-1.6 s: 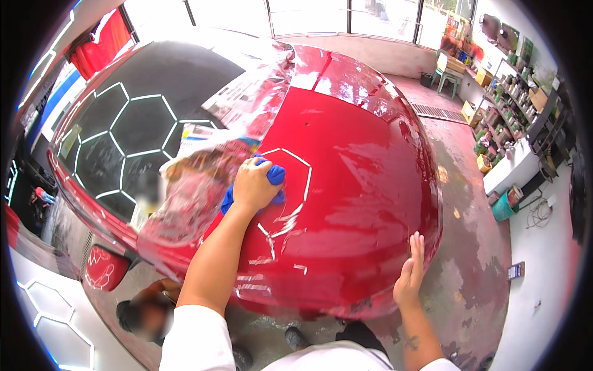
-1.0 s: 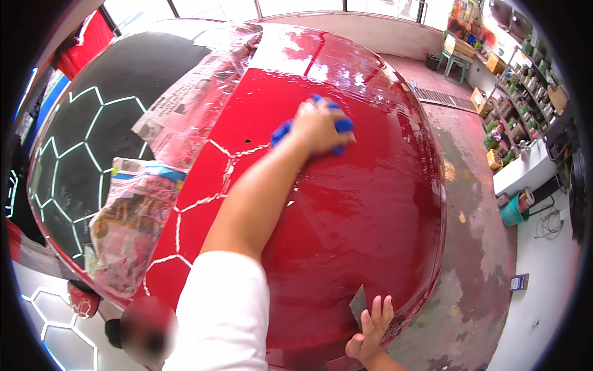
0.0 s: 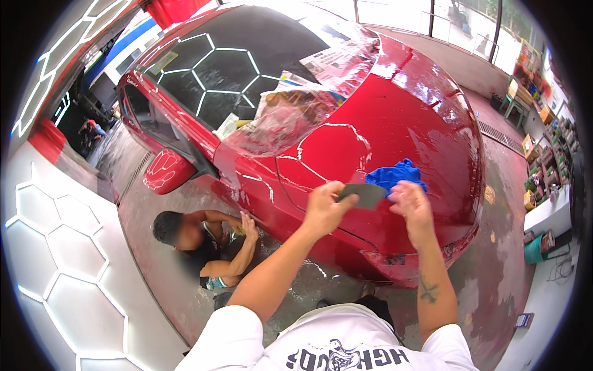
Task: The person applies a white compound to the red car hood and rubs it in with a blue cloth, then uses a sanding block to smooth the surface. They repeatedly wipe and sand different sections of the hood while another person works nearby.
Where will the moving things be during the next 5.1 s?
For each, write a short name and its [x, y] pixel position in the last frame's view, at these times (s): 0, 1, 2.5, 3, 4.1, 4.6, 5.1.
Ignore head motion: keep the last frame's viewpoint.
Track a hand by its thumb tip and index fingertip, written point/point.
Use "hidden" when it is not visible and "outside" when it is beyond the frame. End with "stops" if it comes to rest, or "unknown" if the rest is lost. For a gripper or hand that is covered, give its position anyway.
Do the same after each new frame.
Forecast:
blue cloth: [396, 177] [342, 165] [292, 164] [351, 188] [346, 176] [388, 189] [393, 189]
dark gray sanding block: [361, 195] [305, 187] [263, 188] [301, 196] [304, 188] [312, 154] [307, 151]
left hand: [354, 198]/[350, 195] [337, 198]/[302, 177] [254, 188]/[255, 179] [309, 203]/[303, 182] [316, 192]/[302, 175] [312, 170]/[313, 149] [307, 168]/[312, 147]
right hand: [403, 192]/[400, 184] [343, 173]/[351, 171] [293, 169]/[296, 161] [346, 196]/[349, 182] [334, 182]/[340, 176] [378, 194]/[384, 190] [384, 194]/[389, 190]

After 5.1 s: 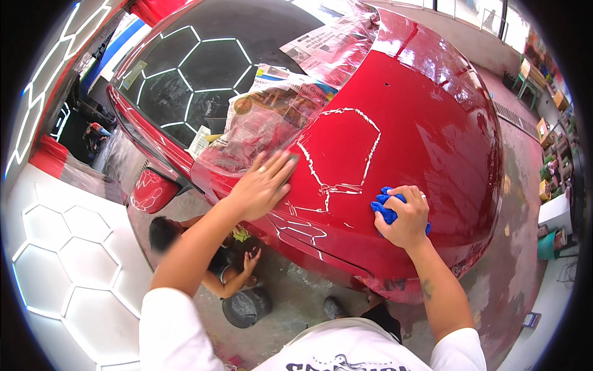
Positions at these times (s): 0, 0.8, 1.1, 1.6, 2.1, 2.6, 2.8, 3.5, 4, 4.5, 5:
blue cloth: [390, 207] [284, 163] [344, 201] [437, 213] [434, 220] [430, 223] [432, 215] [433, 217] [432, 224] [435, 211] [430, 223]
dark gray sanding block: [285, 164] [275, 193] [290, 180] [272, 189] [365, 76] [363, 61] [342, 99] [348, 90] [367, 56] [288, 198] [381, 60]
left hand: [285, 186]/[291, 158] [292, 210]/[284, 184] [297, 204]/[296, 177] [276, 209]/[283, 184] [367, 87]/[363, 73] [366, 69]/[363, 58] [342, 115]/[342, 97] [347, 105]/[348, 88] [368, 63]/[365, 53] [286, 221]/[295, 194] [371, 66]/[371, 58]
right hand: [380, 212]/[386, 208] [278, 166]/[285, 159] [334, 205]/[342, 199] [432, 214]/[439, 211] [425, 227]/[434, 220] [421, 230]/[432, 222] [424, 221]/[434, 215] [423, 223]/[434, 217] [420, 231]/[431, 222] [425, 213]/[436, 208] [417, 230]/[427, 221]

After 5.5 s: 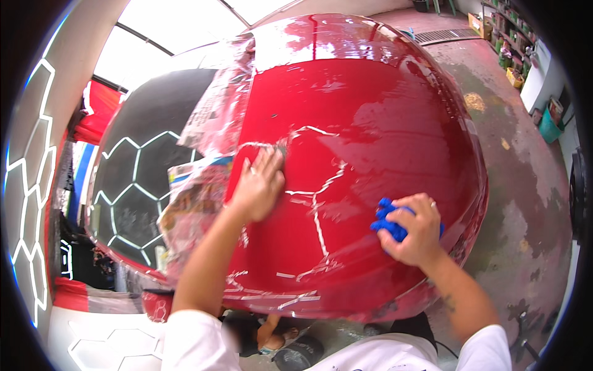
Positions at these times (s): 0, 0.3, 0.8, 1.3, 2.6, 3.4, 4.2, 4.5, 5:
blue cloth: [396, 221] [398, 217] [396, 230] [395, 220] [396, 221] [395, 230] [398, 214] [295, 231] [360, 205]
dark gray sanding block: [276, 157] [249, 271] [280, 83] [286, 133] [301, 128] [302, 82] [263, 261] [254, 273] [254, 213]
left hand: [281, 176]/[278, 154] [253, 292]/[253, 266] [282, 94]/[278, 82] [290, 152]/[288, 131] [318, 153]/[299, 125] [320, 96]/[303, 77] [285, 294]/[269, 253] [279, 306]/[258, 270] [278, 250]/[258, 209]
right hand: [387, 231]/[395, 219] [386, 221]/[396, 211] [386, 245]/[393, 232] [387, 233]/[395, 220] [386, 232]/[394, 221] [383, 246]/[390, 232] [379, 229]/[389, 207] [274, 239]/[277, 226] [344, 220]/[349, 212]

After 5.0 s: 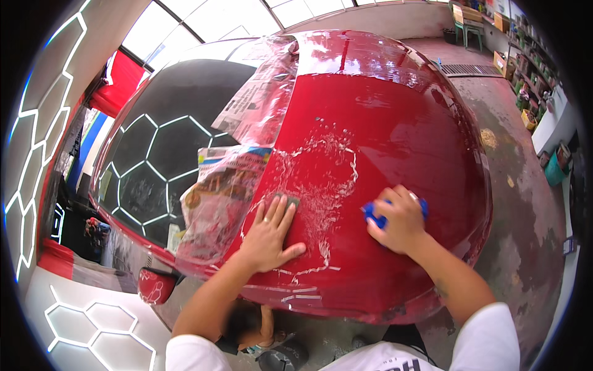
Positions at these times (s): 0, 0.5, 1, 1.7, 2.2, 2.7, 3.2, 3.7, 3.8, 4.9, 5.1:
blue cloth: [389, 212] [434, 251] [434, 237] [432, 251] [435, 237] [433, 238] [436, 249] [435, 234] stops
dark gray sanding block: [285, 205] [283, 224] [280, 242] [321, 84] [329, 154] [311, 207] [288, 232] [265, 257] [248, 276] [271, 193] [241, 259]
left hand: [304, 245]/[289, 202] [346, 84]/[326, 71] [300, 283]/[288, 237] [340, 93]/[321, 80] [345, 185]/[328, 150] [326, 249]/[314, 205] [362, 80]/[339, 69] [280, 294]/[272, 253] [265, 310]/[256, 270] [286, 226]/[274, 187] [254, 293]/[244, 252]
right hand: [372, 225]/[378, 217] [421, 261]/[428, 255] [425, 239]/[434, 235] [421, 262]/[430, 254] [426, 244]/[435, 237] [424, 242]/[433, 236] [422, 261]/[431, 252] [431, 232]/[438, 227] [429, 231]/[437, 226] [430, 237]/[437, 230] [431, 230]/[438, 226]

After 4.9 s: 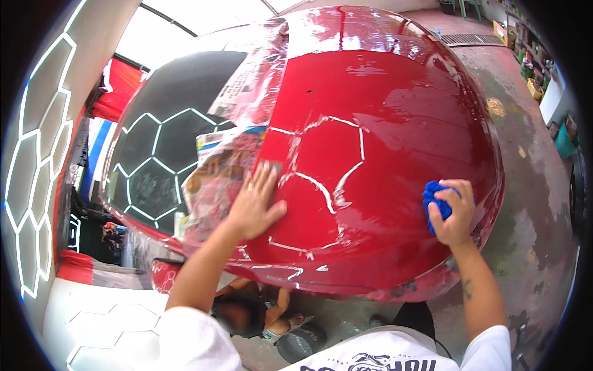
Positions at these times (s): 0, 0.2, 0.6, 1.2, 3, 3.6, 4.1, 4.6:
blue cloth: [437, 202] [439, 199] [438, 204] [440, 210] [438, 197] [442, 214] [438, 201] [437, 204]
dark gray sanding block: [269, 173] [245, 242] [279, 129] [291, 78] [252, 246] [278, 225] [301, 205] [328, 106]
left hand: [286, 205]/[272, 168] [260, 275]/[247, 235] [292, 155]/[279, 124] [307, 84]/[287, 72] [272, 284]/[258, 241] [336, 56]/[313, 47] [320, 244]/[305, 199] [348, 126]/[329, 101]
right hand: [435, 205]/[442, 197] [436, 197]/[443, 192] [435, 208]/[442, 199] [432, 220]/[439, 209] [434, 198]/[442, 191] [432, 227]/[439, 214] [435, 201]/[441, 194] [432, 209]/[440, 200]

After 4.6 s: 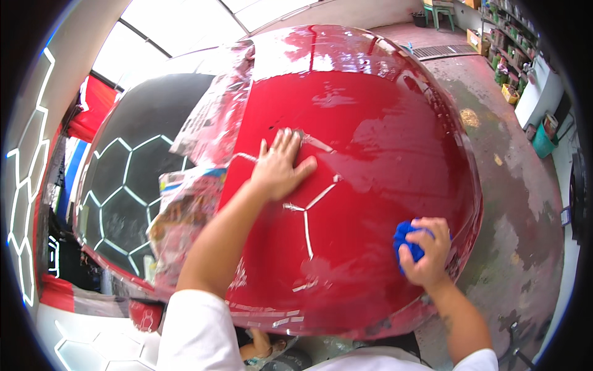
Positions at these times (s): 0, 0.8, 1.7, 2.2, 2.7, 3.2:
dark gray sanding block: [292, 140] [258, 265] [285, 110] [224, 288] [278, 88] [251, 213]
left hand: [313, 162]/[293, 134] [276, 303]/[261, 259] [306, 125]/[283, 104] [242, 323]/[228, 281] [299, 92]/[278, 82] [267, 253]/[251, 210]
right hand: [404, 248]/[413, 239] [407, 236]/[414, 230] [406, 253]/[413, 242] [408, 234]/[414, 228] [406, 263]/[413, 251] [409, 240]/[415, 233]

